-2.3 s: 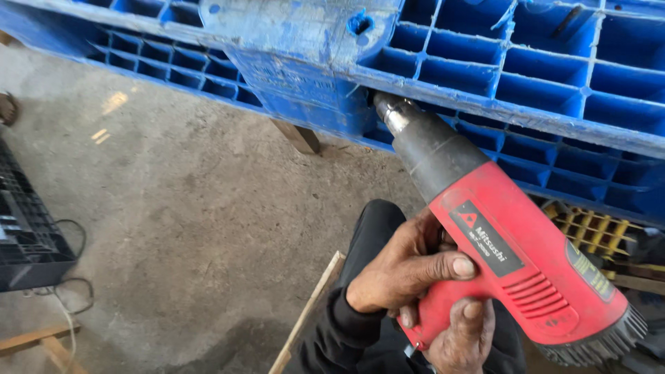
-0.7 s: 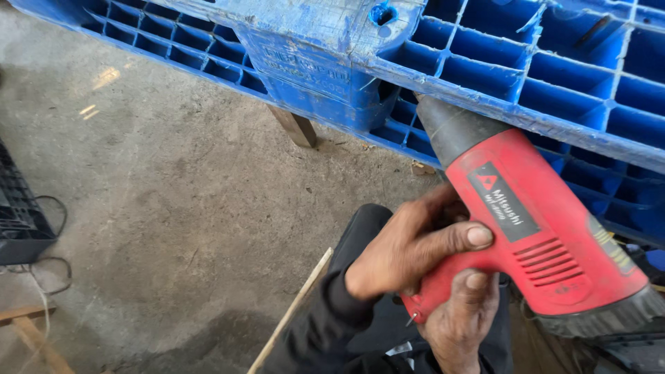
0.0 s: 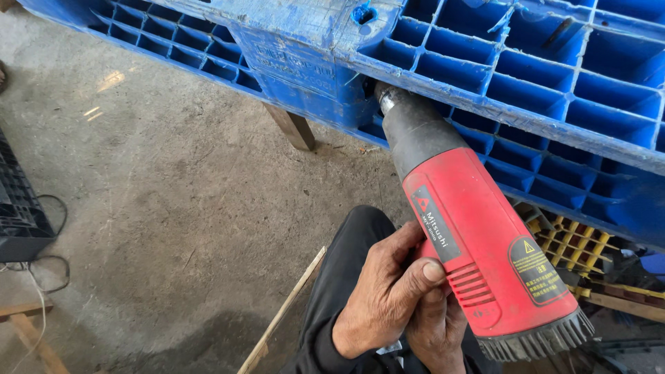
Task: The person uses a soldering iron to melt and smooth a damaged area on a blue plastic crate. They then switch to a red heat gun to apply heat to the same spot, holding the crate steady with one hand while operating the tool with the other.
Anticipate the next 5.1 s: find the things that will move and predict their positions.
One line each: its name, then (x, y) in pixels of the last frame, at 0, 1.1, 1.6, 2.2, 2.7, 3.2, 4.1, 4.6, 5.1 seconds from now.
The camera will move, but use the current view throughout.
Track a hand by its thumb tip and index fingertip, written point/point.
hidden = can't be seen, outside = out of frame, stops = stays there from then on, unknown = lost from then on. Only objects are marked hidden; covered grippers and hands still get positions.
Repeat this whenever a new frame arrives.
red heat gun: (463, 216) (467, 207) (473, 199) (487, 187) (496, 202) (493, 201) (495, 212) stops
left hand: (436, 266)/(455, 229) (434, 250)/(457, 220) (444, 241)/(462, 205) (486, 240)/(456, 207) (512, 273)/(458, 208) (378, 172)/(366, 150) (396, 145)/(401, 127) (398, 147)/(399, 128) (392, 167)/(383, 142)
right hand: (439, 291)/(443, 250) (439, 281)/(451, 239) (442, 270)/(451, 226) (478, 245)/(445, 210) (497, 269)/(451, 219) (493, 261)/(439, 225) (493, 266)/(438, 232) (490, 267)/(438, 230) (493, 275)/(439, 236)

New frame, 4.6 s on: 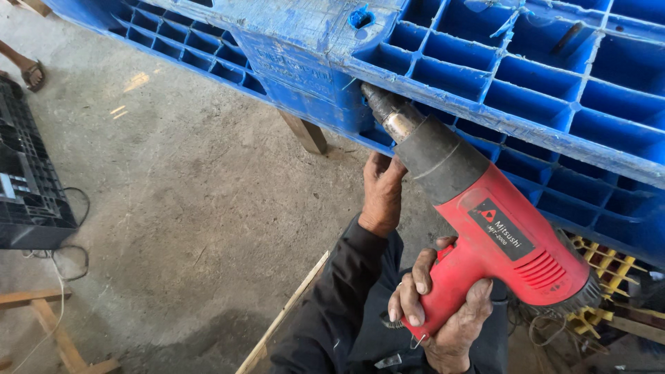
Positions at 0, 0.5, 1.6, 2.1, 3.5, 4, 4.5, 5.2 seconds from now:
red heat gun: (501, 223) (501, 228) (490, 237) stops
left hand: (403, 155)/(405, 135) (396, 176)/(386, 149) (401, 169)/(394, 151) (404, 169)/(397, 149) (406, 170)/(397, 148) (398, 222)/(422, 195) (405, 269)/(404, 229) (437, 297)/(456, 264)
right hand: (492, 288)/(440, 244) (495, 296)/(441, 250) (470, 319)/(434, 252) (472, 317)/(435, 250) (474, 313)/(434, 247) (463, 314)/(423, 265) (458, 314)/(438, 257) (462, 309)/(435, 246)

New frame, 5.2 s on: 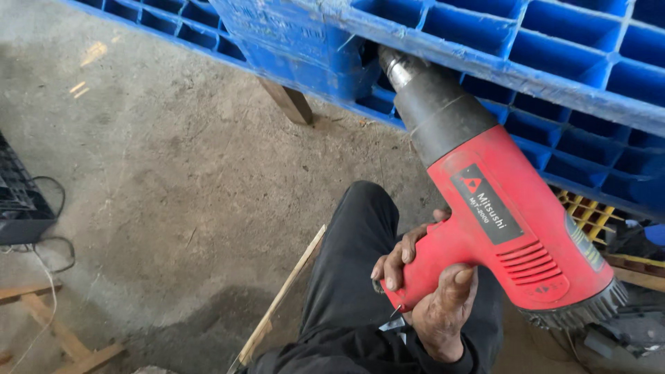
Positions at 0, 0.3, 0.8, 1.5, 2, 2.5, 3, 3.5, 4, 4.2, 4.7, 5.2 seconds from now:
red heat gun: (497, 195) (493, 196) (472, 200) (484, 182) (488, 184) (495, 166) (493, 182) (496, 193) (515, 200) (514, 199) (509, 212) (480, 229)
left hand: (451, 265)/(464, 229) (427, 219)/(402, 176) (445, 193)/(456, 153) (458, 171)/(465, 139) (459, 171)/(467, 136) (467, 156)/(473, 125) (464, 173)/(471, 139) (476, 196)/(468, 153) (510, 222)/(486, 168) (507, 222)/(484, 166) (493, 233)/(473, 174) (446, 240)/(450, 169)
right hand: (473, 274)/(440, 212) (462, 274)/(446, 224) (433, 276)/(452, 217) (444, 257)/(462, 194) (449, 259)/(462, 193) (461, 249)/(462, 185) (462, 263)/(465, 204) (471, 272)/(457, 213) (498, 277)/(472, 229) (497, 275)/(463, 230) (491, 297)/(469, 215) (447, 302)/(464, 232)

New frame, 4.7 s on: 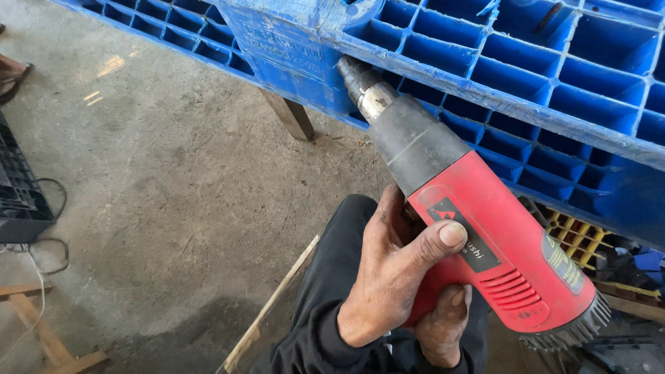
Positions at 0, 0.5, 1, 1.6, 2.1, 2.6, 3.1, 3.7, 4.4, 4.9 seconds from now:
red heat gun: (478, 218) (453, 234) (423, 252) (423, 253) (452, 237) (449, 233) (483, 200) (504, 166) (507, 153) (510, 153)
left hand: (455, 229)/(446, 183) (414, 233)/(426, 179) (370, 234)/(407, 190) (370, 232)/(408, 189) (414, 223)/(430, 178) (421, 221)/(432, 187) (462, 201)/(457, 167) (401, 156)/(406, 142) (480, 205)/(453, 160) (486, 198)/(462, 157)
right hand: (462, 298)/(449, 225) (425, 304)/(444, 241) (386, 306)/(423, 254) (389, 307)/(433, 256) (433, 304)/(434, 246) (431, 300)/(429, 249) (485, 266)/(457, 221) (524, 227)/(460, 197) (529, 211)/(467, 189) (533, 206)/(469, 189)

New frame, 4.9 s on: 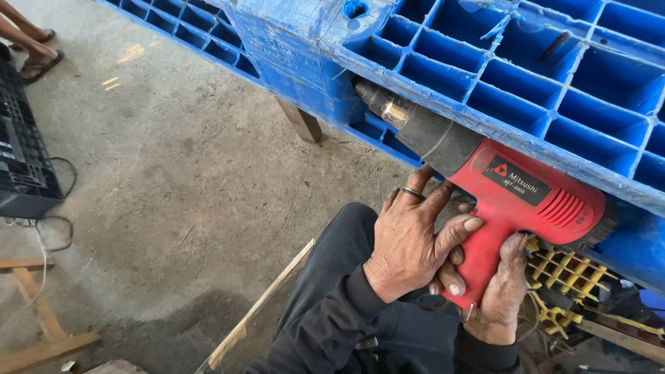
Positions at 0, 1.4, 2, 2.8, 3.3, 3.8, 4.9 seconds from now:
red heat gun: (509, 181) (493, 206) (483, 227) (449, 229) (468, 216) (463, 219) (469, 198)
left hand: (479, 226)/(461, 180) (461, 264)/(454, 216) (443, 279)/(449, 234) (399, 264)/(423, 236) (402, 248)/(432, 224) (411, 257)/(432, 222) (419, 239)/(426, 202)
right hand: (529, 238)/(466, 212) (497, 269)/(475, 233) (476, 296)/(446, 254) (417, 302)/(446, 249) (445, 280)/(463, 252) (417, 284)/(464, 239) (441, 266)/(464, 214)

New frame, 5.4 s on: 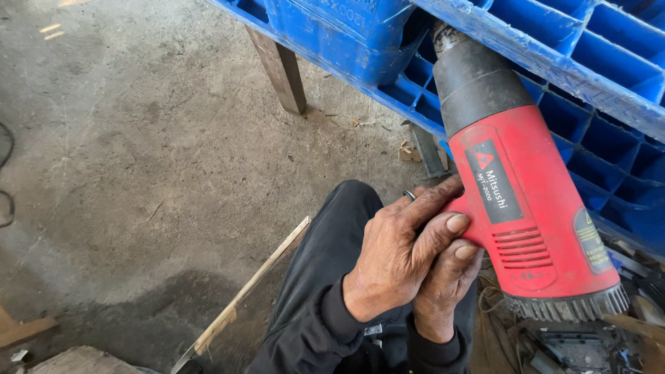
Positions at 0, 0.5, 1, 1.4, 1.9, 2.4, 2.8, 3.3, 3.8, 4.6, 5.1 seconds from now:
red heat gun: (511, 177) (508, 183) (511, 191) (523, 182) (528, 177) (523, 188) (525, 189) (523, 175) (526, 178) (523, 200) (492, 210)
left hand: (463, 220)/(462, 179) (463, 219)/(464, 178) (470, 233)/(462, 183) (484, 228)/(471, 174) (497, 237)/(472, 169) (489, 243)/(467, 180) (496, 246)/(471, 180) (490, 233)/(468, 173) (488, 234)/(469, 172) (493, 267)/(472, 199) (480, 271)/(460, 209)
right hand: (468, 250)/(501, 191) (467, 250)/(499, 192) (471, 261)/(499, 198) (478, 258)/(500, 196) (493, 249)/(502, 191) (498, 260)/(500, 200) (501, 260)/(501, 201) (500, 249)/(492, 196) (503, 253)/(478, 194) (507, 278)/(464, 234) (475, 283)/(427, 263)

